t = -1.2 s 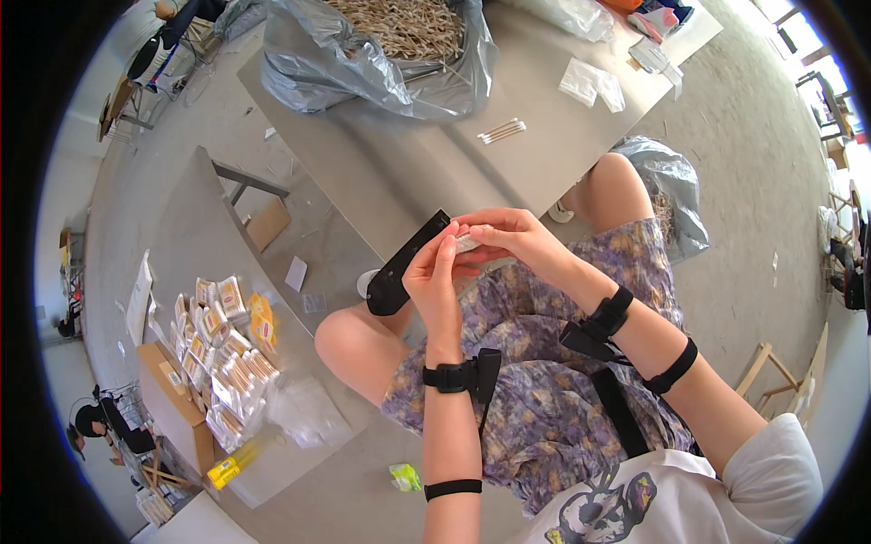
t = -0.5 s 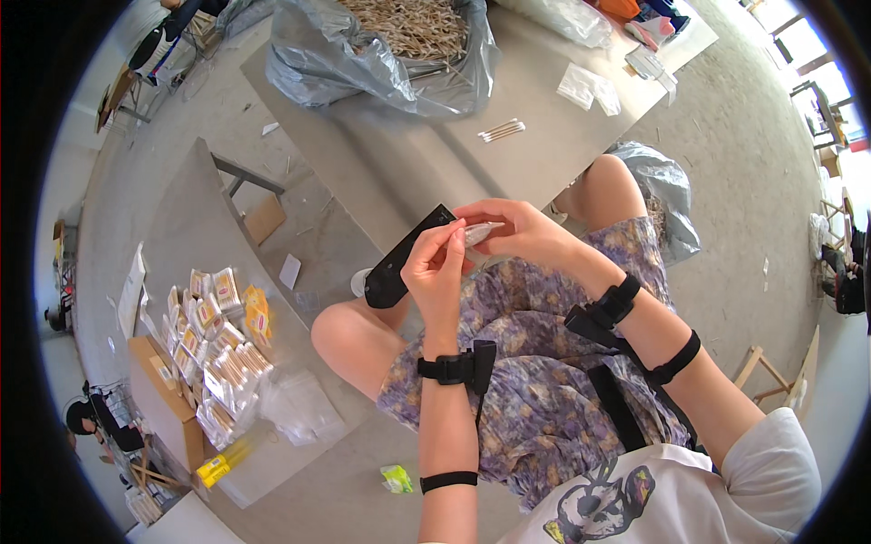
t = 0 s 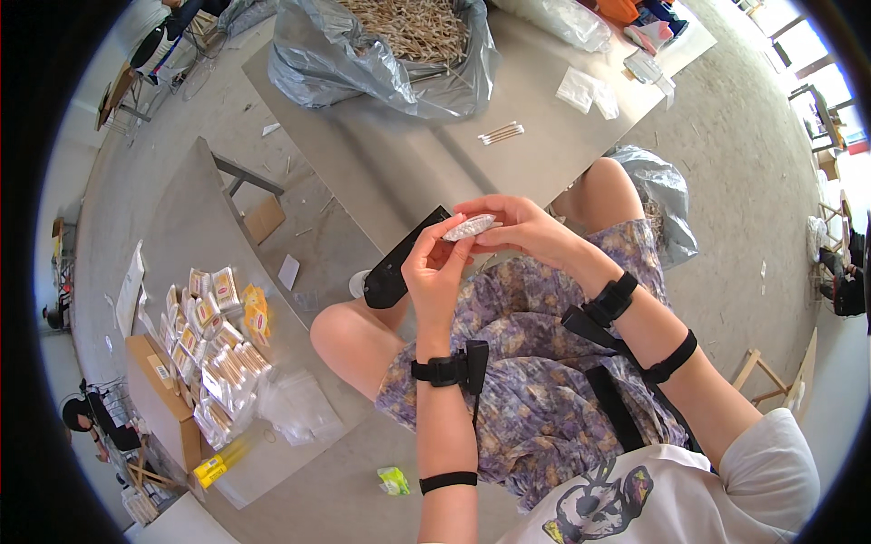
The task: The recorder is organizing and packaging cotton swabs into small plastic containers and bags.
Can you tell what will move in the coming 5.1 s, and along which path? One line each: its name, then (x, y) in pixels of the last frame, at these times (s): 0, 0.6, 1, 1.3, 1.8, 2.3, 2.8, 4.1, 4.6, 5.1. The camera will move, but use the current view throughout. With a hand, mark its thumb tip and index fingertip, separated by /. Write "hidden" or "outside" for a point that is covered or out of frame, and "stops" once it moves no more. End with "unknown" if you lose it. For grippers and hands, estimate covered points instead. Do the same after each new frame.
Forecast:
small clear bag of cotton swabs: (470, 230) (467, 232) (474, 235) (474, 234) (462, 229) (464, 231) (469, 227) (480, 242) (486, 236) (488, 223)
left hand: (470, 234)/(461, 215) (460, 230)/(457, 219) (464, 231)/(461, 222) (465, 231)/(459, 225) (450, 230)/(442, 217) (454, 232)/(447, 218) (459, 227)/(451, 213) (471, 236)/(463, 231) (460, 240)/(459, 238) (467, 236)/(462, 232)
right hand: (480, 236)/(456, 212) (472, 225)/(463, 220) (477, 220)/(471, 217) (480, 221)/(471, 219) (479, 215)/(465, 210) (468, 226)/(460, 219) (476, 214)/(465, 208) (479, 223)/(480, 221) (494, 210)/(495, 209) (504, 197)/(501, 200)

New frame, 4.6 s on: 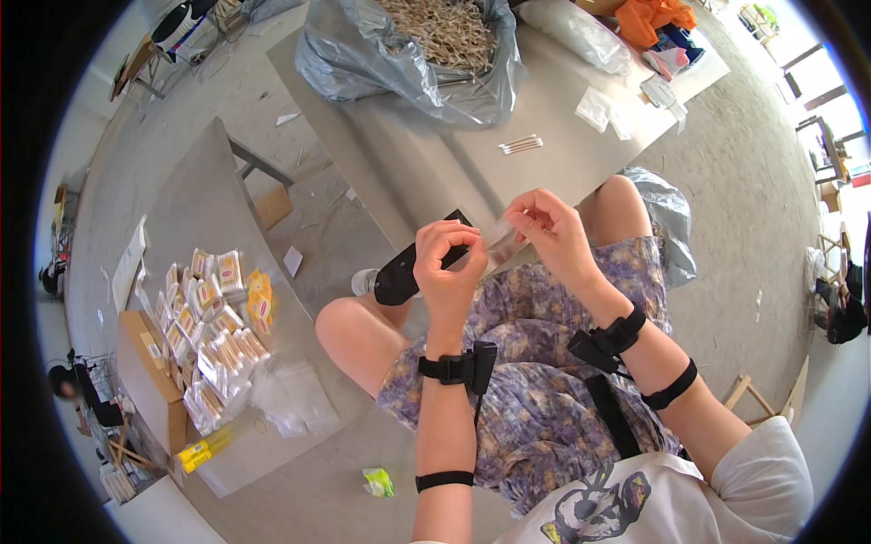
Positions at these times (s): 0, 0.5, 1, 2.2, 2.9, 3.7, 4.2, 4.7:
left hand: (475, 243)/(474, 241) (482, 239)/(477, 236) (489, 238)/(487, 226) (488, 238)/(487, 231) (486, 238)/(486, 230) (479, 241)/(476, 233) (486, 246)/(484, 230) (486, 244)/(487, 231)
right hand: (511, 217)/(512, 215) (521, 205)/(518, 208) (505, 226)/(496, 223) (506, 226)/(498, 221) (504, 227)/(498, 225) (507, 226)/(499, 223) (508, 236)/(499, 226) (503, 236)/(494, 229)

